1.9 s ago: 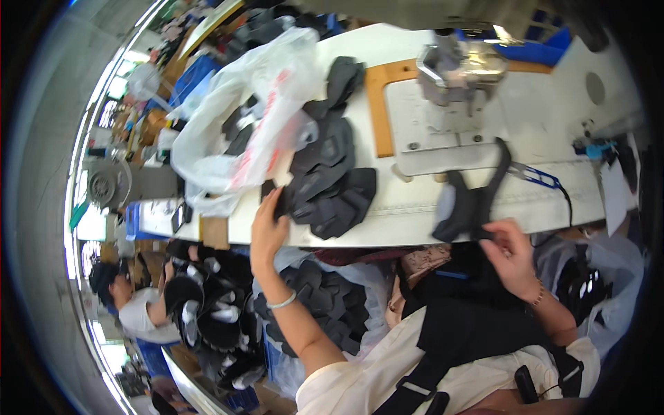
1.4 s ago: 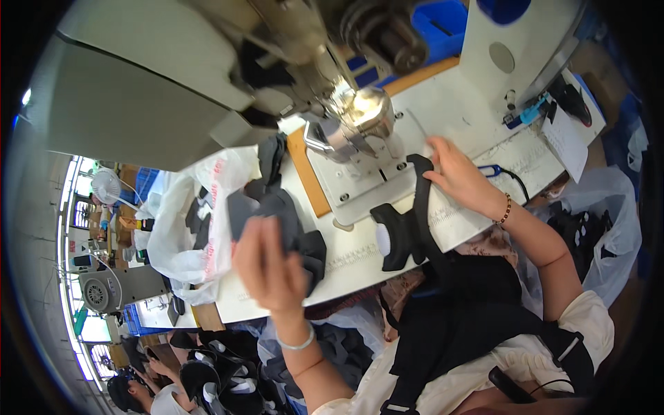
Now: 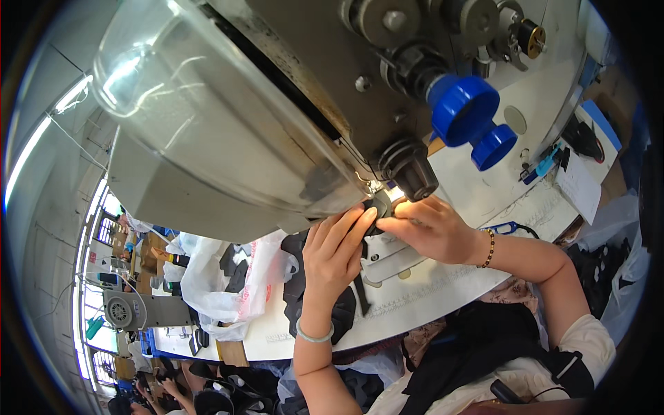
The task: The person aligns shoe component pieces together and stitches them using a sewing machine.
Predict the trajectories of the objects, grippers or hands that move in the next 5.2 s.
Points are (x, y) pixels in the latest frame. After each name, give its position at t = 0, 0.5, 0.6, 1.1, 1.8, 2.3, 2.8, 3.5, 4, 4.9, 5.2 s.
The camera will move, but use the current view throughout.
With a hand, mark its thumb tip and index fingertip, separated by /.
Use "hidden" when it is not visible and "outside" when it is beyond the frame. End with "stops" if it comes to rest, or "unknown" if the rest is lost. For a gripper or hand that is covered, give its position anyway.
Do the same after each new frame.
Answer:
black curved shoe upper piece with pale lining: (371, 226) (373, 240) (374, 238) (376, 233) (367, 245) (366, 250) (364, 248) (362, 249) (368, 247) (373, 231) (386, 239)
dark gray shoe panel: (358, 215) (360, 218) (364, 212) (363, 212) (351, 216) (351, 222) (348, 219) (343, 222) (349, 229) (348, 231) (364, 236)
left hand: (357, 236)/(368, 208) (362, 239)/(376, 212) (363, 240)/(378, 212) (363, 243)/(375, 216) (358, 241)/(363, 216) (353, 240)/(361, 217) (351, 240)/(362, 215) (350, 235)/(356, 215) (354, 234)/(357, 210) (345, 255)/(352, 215) (361, 252)/(367, 213)
right hand: (397, 236)/(383, 225) (395, 237)/(384, 228) (394, 237)/(384, 230) (395, 238)/(385, 231) (388, 238)/(377, 227) (387, 237)/(377, 228) (387, 237)/(375, 227) (387, 235)/(373, 219) (392, 226)/(377, 214) (401, 222)/(386, 212) (404, 219)/(391, 211)

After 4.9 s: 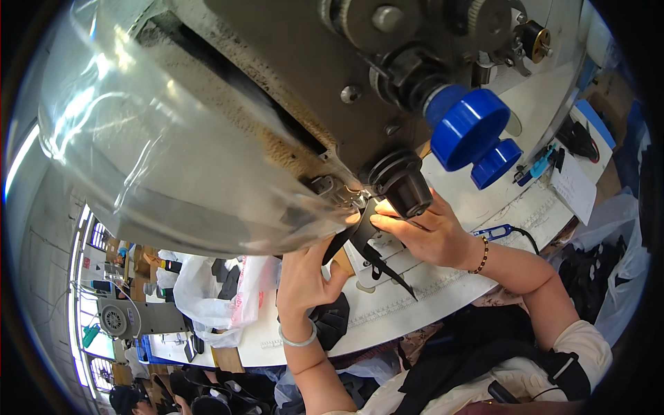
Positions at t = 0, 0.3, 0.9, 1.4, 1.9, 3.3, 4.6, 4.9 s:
black curved shoe upper piece with pale lining: (364, 241) (378, 248) (387, 243) (388, 260) (394, 262) (398, 271) (390, 265) (389, 267)
dark gray shoe panel: (338, 241) (355, 246) (367, 241) (358, 237) (374, 247) (360, 242) (357, 229) (354, 233)
left hand: (336, 265)/(343, 224) (353, 262)/(357, 222) (367, 259)/(366, 218) (360, 264)/(369, 230) (361, 266)/(377, 232) (356, 281)/(369, 238) (339, 262)/(371, 233) (336, 262)/(369, 232)
right hand: (393, 230)/(377, 221) (396, 228)/(383, 220) (394, 230)/(406, 220) (389, 228)/(391, 244) (392, 232)/(386, 241) (396, 257)/(396, 240) (393, 249)/(408, 229) (390, 247)/(406, 228)

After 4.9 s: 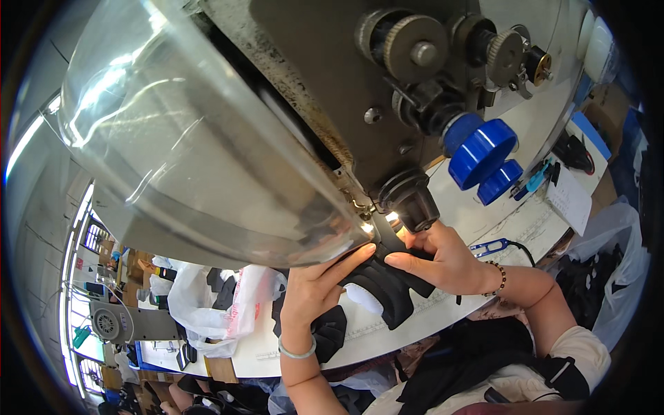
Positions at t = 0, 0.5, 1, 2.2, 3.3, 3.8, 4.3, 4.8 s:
black curved shoe upper piece with pale lining: (388, 280) (387, 265) (390, 258) (388, 276) (389, 272) (397, 269) (402, 259) (402, 258)
dark gray shoe panel: (355, 247) (342, 242) (338, 241) (338, 242) (341, 243) (346, 243) (349, 258) (351, 260)
left hand: (336, 275)/(370, 245) (343, 269)/(355, 237) (350, 261)/(358, 231) (325, 265)/(358, 231) (324, 268)/(350, 234) (318, 270)/(341, 236) (325, 280)/(350, 243) (332, 279)/(355, 244)
right hand: (390, 261)/(406, 242) (400, 219)/(406, 215) (397, 189)/(395, 182) (399, 263)/(378, 245) (400, 260)/(376, 239) (403, 256)/(378, 240) (405, 246)/(381, 246) (407, 244)/(384, 245)

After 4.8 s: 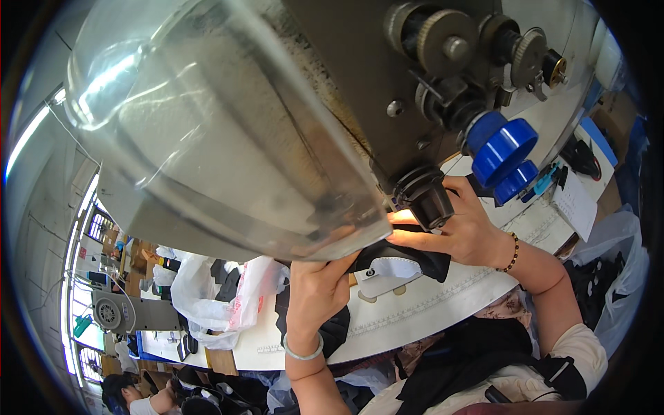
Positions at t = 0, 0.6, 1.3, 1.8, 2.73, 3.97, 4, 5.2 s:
black curved shoe upper piece with pale lining: (409, 254) (412, 236) (414, 235) (408, 230) (397, 220) (402, 213) (403, 212) (394, 212)
dark gray shoe panel: (358, 254) (369, 246) (371, 250) (366, 245) (374, 241) (374, 261) (377, 260) (386, 254)
left hand: (337, 273)/(363, 239) (348, 266)/(373, 231) (348, 263)/(369, 236) (343, 258)/(358, 234) (354, 254)/(362, 234) (354, 272)/(374, 234) (354, 272)/(376, 234) (377, 263)/(397, 235)
right hand: (415, 240)/(391, 240) (428, 230)/(399, 230) (427, 224)/(405, 218) (424, 223)/(397, 217) (426, 213)/(399, 206) (427, 202)/(401, 198) (426, 203)/(401, 199) (400, 180)/(400, 192)

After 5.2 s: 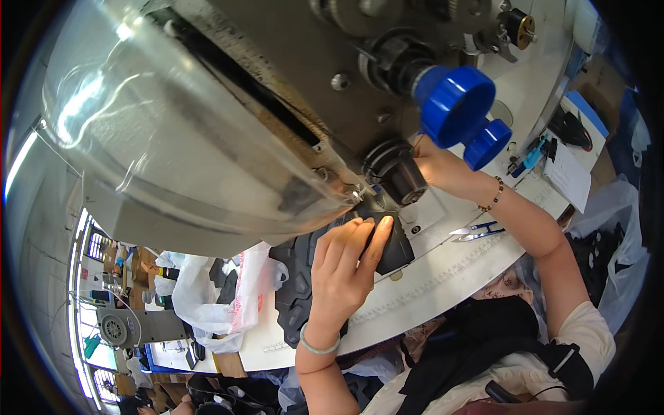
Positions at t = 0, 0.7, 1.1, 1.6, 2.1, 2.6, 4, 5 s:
dark gray shoe panel: (376, 241) (362, 236) (356, 238) (354, 245) (353, 240) (351, 235) (335, 218) (338, 213)
left hand: (368, 251)/(384, 221) (374, 248)/(387, 220) (381, 241)/(388, 219) (384, 240)/(386, 218) (383, 236)/(384, 216) (381, 234)/(382, 211) (372, 228)/(373, 208) (364, 228)/(369, 211)
right hand: (383, 165)/(385, 177) (383, 164)/(386, 178) (388, 168)/(381, 161) (390, 175)/(383, 146) (390, 168)/(378, 157) (391, 165)/(380, 154) (393, 164)/(384, 167) (398, 173)/(396, 186)

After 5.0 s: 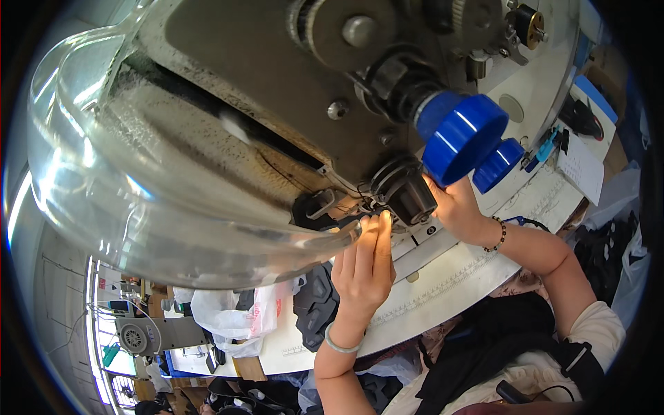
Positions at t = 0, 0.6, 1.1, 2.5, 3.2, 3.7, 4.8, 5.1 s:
black curved shoe upper piece with pale lining: hidden (444, 151) hidden hidden hidden hidden (474, 95) (489, 192)
dark gray shoe panel: (351, 220) hidden hidden hidden hidden hidden hidden (458, 145)
left hand: (377, 234)/(382, 217) (379, 234)/(381, 212) (375, 236)/(377, 217) (365, 232)/(371, 218) (362, 237)/(373, 220) (373, 229)/(367, 219) (419, 257)/(418, 247) (458, 205)/(452, 216)
right hand: (409, 177)/(408, 190) (416, 176)/(433, 203) (430, 182)/(407, 190) (427, 196)/(410, 194) (435, 185)/(407, 192) (438, 177)/(401, 184) (460, 155)/(439, 144) (482, 274)/(466, 256)

